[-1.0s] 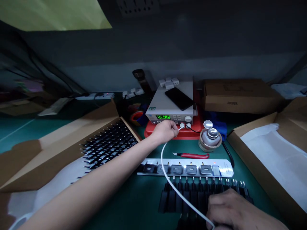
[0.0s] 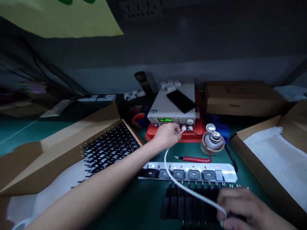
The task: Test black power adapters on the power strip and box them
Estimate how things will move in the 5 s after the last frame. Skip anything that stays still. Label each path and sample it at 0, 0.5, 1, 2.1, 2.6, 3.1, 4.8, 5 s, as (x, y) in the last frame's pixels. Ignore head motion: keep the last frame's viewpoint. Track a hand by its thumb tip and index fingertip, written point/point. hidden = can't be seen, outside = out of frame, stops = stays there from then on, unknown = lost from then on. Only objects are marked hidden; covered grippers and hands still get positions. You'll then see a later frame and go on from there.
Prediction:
white test cable: (175, 181) (181, 154) (168, 173) (171, 163) (168, 167) (165, 171) (142, 121) (142, 120)
pair of black power adapters: (201, 174) (201, 174) (201, 174) (201, 174) (201, 174) (202, 175) hidden (76, 176)
left hand: (179, 136)/(179, 136) (180, 129)/(180, 128) (178, 133)/(175, 130) (169, 134)/(170, 135) (189, 184)/(195, 167) (200, 189)/(202, 177) unknown

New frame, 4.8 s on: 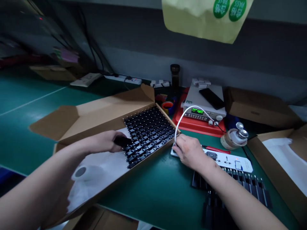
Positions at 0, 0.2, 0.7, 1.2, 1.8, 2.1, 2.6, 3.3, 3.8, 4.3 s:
white test cable: (188, 108) (188, 108) (188, 108) (189, 105) (192, 104) (194, 104) (196, 105) (193, 104) (192, 104) (202, 102)
pair of black power adapters: (226, 204) (226, 204) (226, 204) (226, 204) (231, 222) (242, 221) (248, 185) (226, 158) (227, 159) hidden
right hand: (174, 147)/(175, 147) (174, 147)/(175, 147) (175, 150)/(175, 148) (233, 221)/(230, 198) (231, 229)/(230, 210) outside/(240, 213) (256, 195)/(254, 183) (226, 163)/(220, 155) (225, 162)/(220, 149) (197, 145)/(196, 146)

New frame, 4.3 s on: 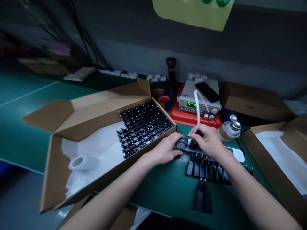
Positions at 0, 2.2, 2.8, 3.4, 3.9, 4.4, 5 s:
white test cable: (196, 95) (196, 98) (199, 102) (200, 101) (241, 96) (207, 109) (207, 109)
pair of black power adapters: (180, 144) (113, 124) hidden hidden hidden hidden hidden
pair of black power adapters: (203, 200) (203, 200) (209, 195) (204, 192) (204, 198) (198, 200) (180, 140)
right hand: (190, 136)/(189, 136) (195, 142)/(194, 144) (207, 145)/(207, 148) (206, 145)/(207, 148) (222, 142)/(222, 142) (219, 147)/(219, 148) (217, 147)/(218, 148)

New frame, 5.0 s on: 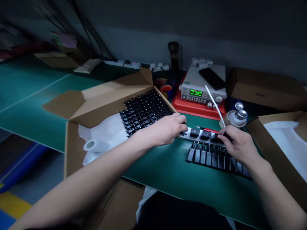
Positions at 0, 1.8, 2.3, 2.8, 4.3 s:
white test cable: (211, 96) hidden hidden hidden (218, 109)
pair of black power adapters: hidden (190, 130) (113, 110) (110, 108) hidden
pair of black power adapters: (194, 156) (194, 156) (194, 156) (194, 156) (207, 134)
left hand: (180, 132)/(185, 132) (188, 139)/(193, 122) (114, 117)/(114, 108) (116, 110)/(113, 103) (201, 137)/(206, 134)

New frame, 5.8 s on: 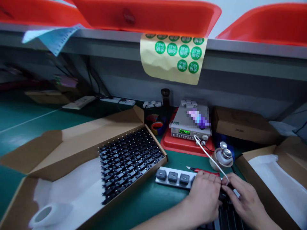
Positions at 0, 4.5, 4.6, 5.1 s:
left hand: (224, 203)/(221, 185) (217, 181)/(214, 184) stops

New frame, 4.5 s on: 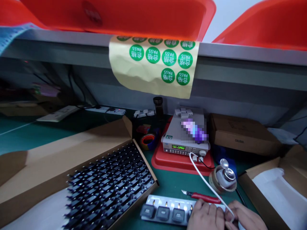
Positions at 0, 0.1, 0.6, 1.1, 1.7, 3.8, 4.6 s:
left hand: (221, 211)/(217, 216) (221, 211)/(217, 216) (221, 211)/(217, 217) (219, 210)/(217, 214) (220, 210)/(217, 217) (220, 212)/(220, 212) outside/(219, 211)

